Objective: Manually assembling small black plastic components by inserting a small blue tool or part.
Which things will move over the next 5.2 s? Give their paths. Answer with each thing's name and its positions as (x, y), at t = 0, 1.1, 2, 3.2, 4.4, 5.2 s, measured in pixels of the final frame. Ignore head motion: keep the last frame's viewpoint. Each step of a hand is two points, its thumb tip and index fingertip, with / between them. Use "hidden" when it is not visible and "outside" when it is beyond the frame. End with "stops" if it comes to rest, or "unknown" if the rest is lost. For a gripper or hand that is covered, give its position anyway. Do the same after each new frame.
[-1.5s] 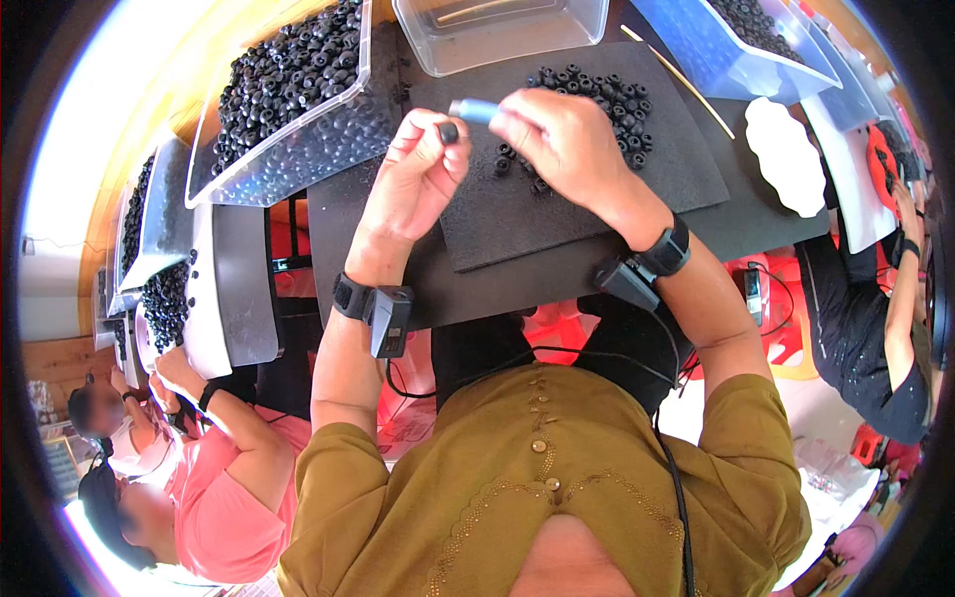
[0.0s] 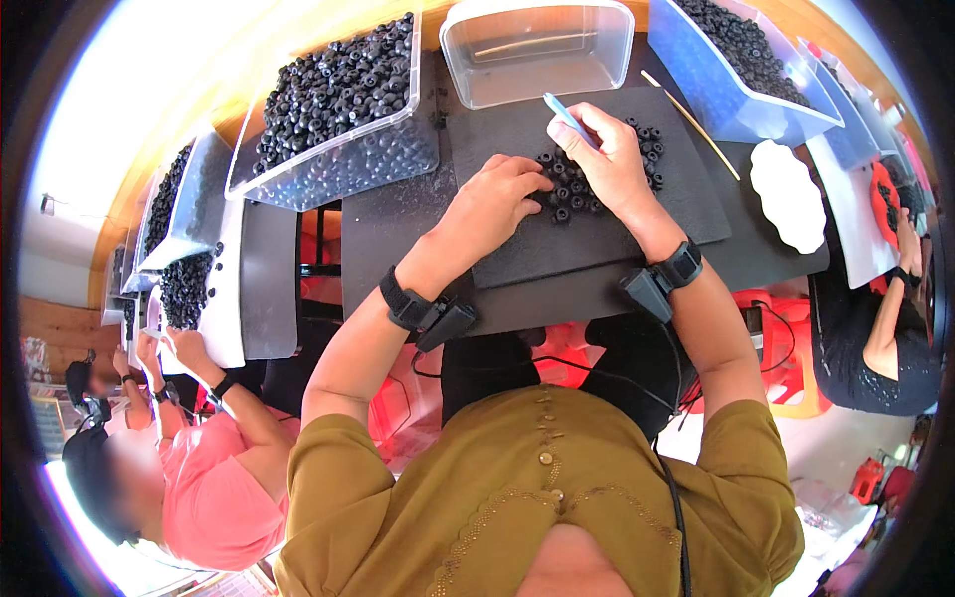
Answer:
small blue craft knife: (571, 122) (542, 156) (523, 162) (543, 150) (579, 114) (527, 151)
small black plastic cap: hidden (488, 153) (485, 156) (519, 182) hidden hidden
left hand: (537, 203)/(545, 185) (475, 161)/(483, 137) (468, 159)/(477, 144) (504, 182)/(513, 174) (539, 201)/(545, 183) (466, 157)/(485, 139)
right hand: (551, 127)/(557, 126) (529, 165)/(534, 154) (522, 174)/(531, 162) (525, 177)/(525, 179) (555, 124)/(555, 132) (529, 158)/(525, 157)

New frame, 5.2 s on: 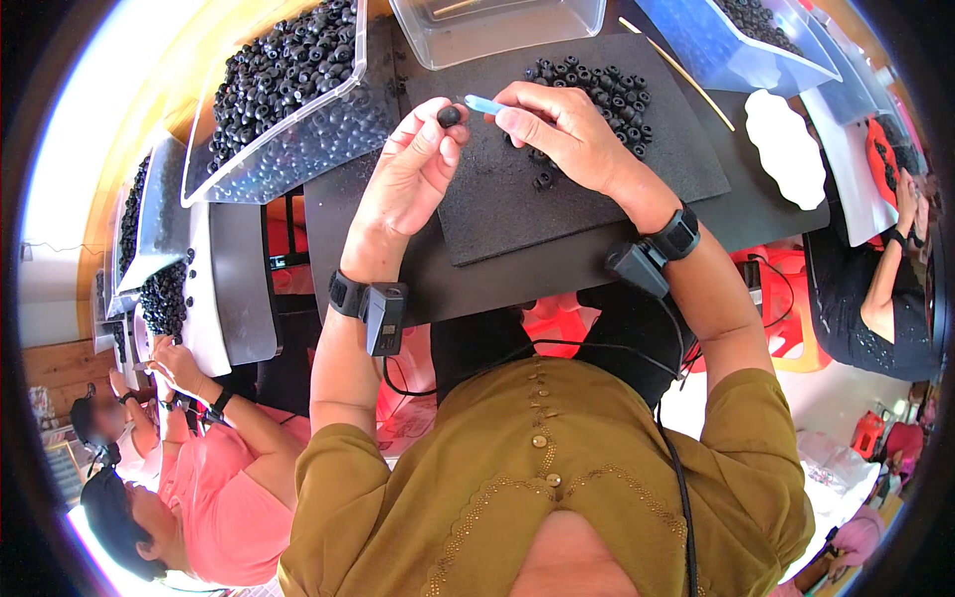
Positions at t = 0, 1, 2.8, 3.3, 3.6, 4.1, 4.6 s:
small blue craft knife: (495, 109) (494, 125) (506, 122) (521, 99) (546, 75) stops
left hand: (425, 124)/(447, 101) (424, 122)/(437, 104) (471, 136)/(473, 123) (307, 73)/(300, 58) (447, 132)/(455, 116) (539, 183)/(545, 162) (447, 119)/(460, 104)
right hand: (497, 118)/(494, 117) (491, 139)/(496, 126) (491, 152)/(490, 138) (503, 120)/(509, 135) (524, 93)/(526, 110) (527, 89)/(529, 102) (520, 92)/(523, 97)

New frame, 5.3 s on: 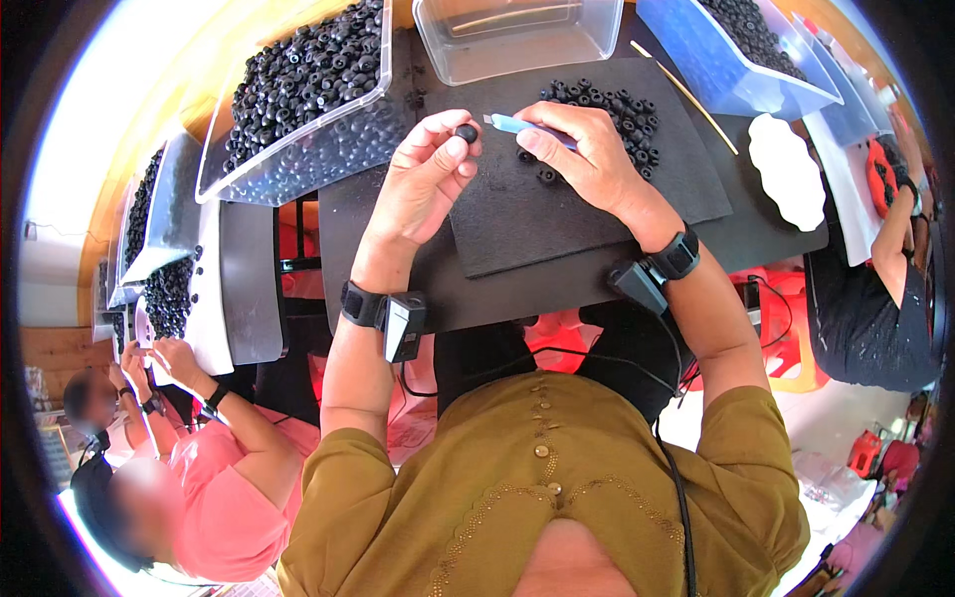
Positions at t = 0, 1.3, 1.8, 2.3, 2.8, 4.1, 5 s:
small blue craft knife: (530, 130) (516, 143) (526, 132) (513, 146) (516, 140) (551, 99) (520, 139)
left hand: (457, 144)/(459, 116) (452, 145)/(453, 130) (450, 143)/(454, 130) (449, 149)/(451, 131) (455, 151)/(459, 136) (537, 182)/(539, 166) (450, 141)/(458, 115)
right hand: (520, 138)/(518, 128) (511, 156)/(518, 142) (518, 144)/(521, 130) (509, 158)/(519, 144) (513, 152)/(524, 141) (546, 103)/(551, 93) (514, 153)/(521, 138)

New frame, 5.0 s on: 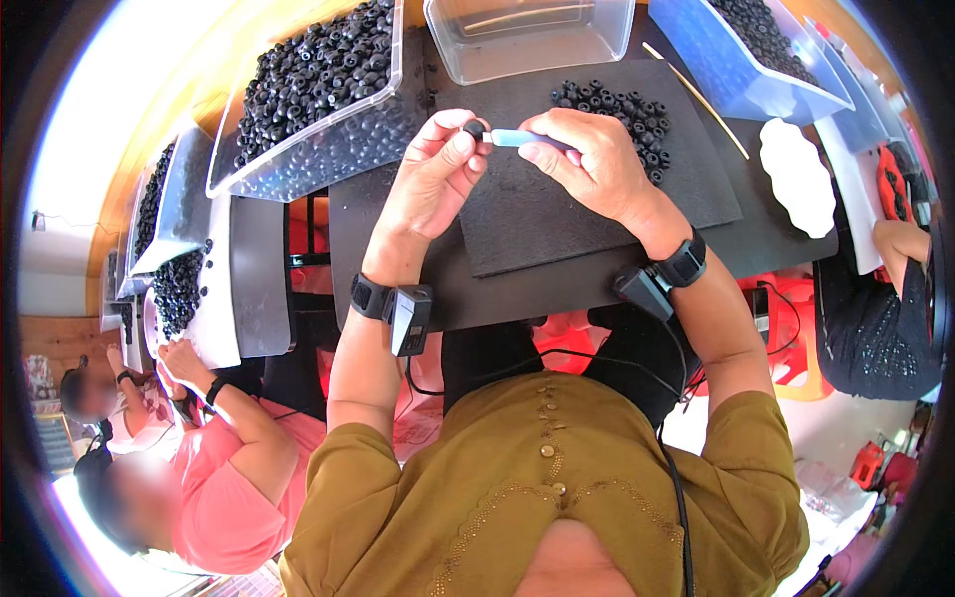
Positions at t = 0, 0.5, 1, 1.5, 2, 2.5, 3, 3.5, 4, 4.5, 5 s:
small blue craft knife: (530, 139) (530, 139) (568, 73) (532, 120) (529, 129) (540, 124) (576, 90) (549, 89) (518, 124) (506, 146) (501, 146)
small black plastic cap: (473, 131) (478, 134) (538, 204) (513, 150) (489, 144) hidden hidden hidden hidden hidden hidden
left hand: (460, 139)/(468, 114) (466, 136)/(468, 124) (509, 189)/(511, 178) (496, 152)/(498, 142) (472, 146)/(473, 134) (259, 118)/(250, 105) (475, 123)/(475, 113) (521, 158)/(530, 143) (482, 157)/(483, 132) (477, 149)/(474, 127) (468, 149)/(468, 121)
right hand: (524, 153)/(531, 138) (523, 154)/(530, 138) (560, 91)/(561, 94) (522, 138)/(522, 143) (514, 154)/(520, 143) (525, 142)/(539, 129) (552, 99)/(564, 87) (546, 103)/(556, 91) (516, 144)/(524, 115) (504, 166)/(501, 134) (508, 157)/(512, 143)

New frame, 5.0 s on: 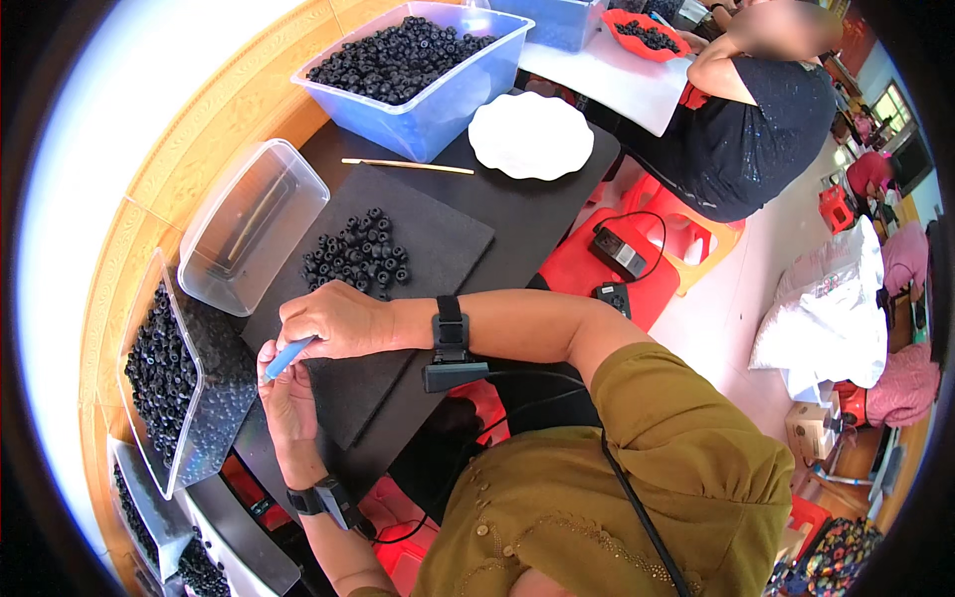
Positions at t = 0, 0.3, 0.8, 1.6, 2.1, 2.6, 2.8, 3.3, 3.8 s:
small blue craft knife: (289, 354) (290, 360) (293, 321) (296, 338) (296, 335) (282, 311) (294, 336) stops
left hand: (282, 363)/(270, 340) (286, 364)/(275, 342) (276, 364)/(265, 348) (266, 366)/(257, 353) (264, 366)/(259, 357) (263, 368)/(259, 362) stops
right hand: (299, 356)/(293, 346) (300, 355)/(300, 346) (293, 343)/(293, 323) (300, 348)/(300, 330) (299, 345)/(300, 327) (288, 317)/(297, 311) (296, 350)/(299, 332) stops

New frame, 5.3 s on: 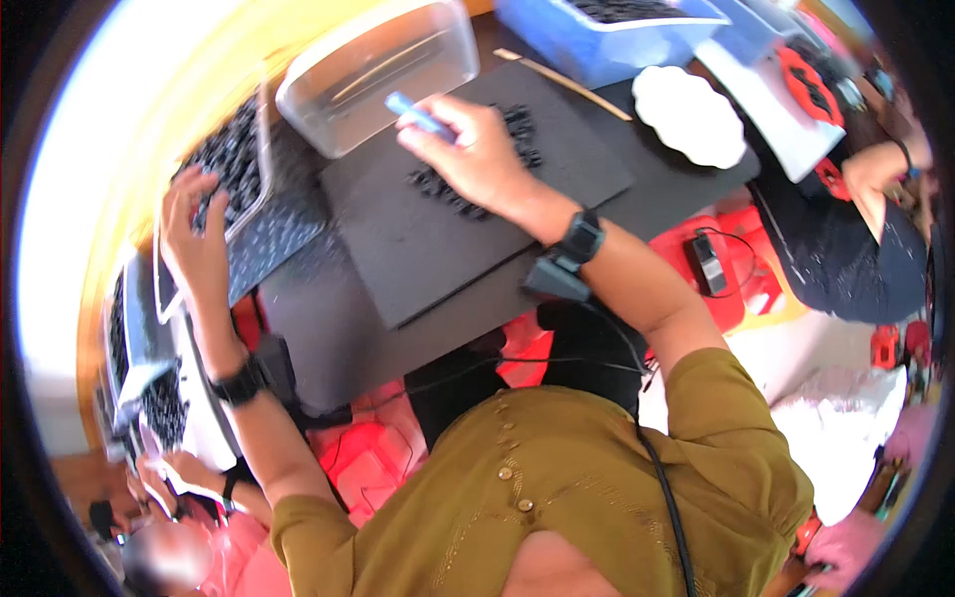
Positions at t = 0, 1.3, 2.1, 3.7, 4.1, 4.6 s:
small blue craft knife: (424, 119) (375, 198) (379, 195) (373, 190) stops
left hand: (223, 191)/(220, 178) (364, 201)/(358, 185) (357, 203)/(358, 194) (345, 201)/(354, 185) stops
right hand: (406, 135)/(414, 130) (378, 217)/(368, 192) (381, 208)/(384, 192) (383, 215)/(377, 195) stops

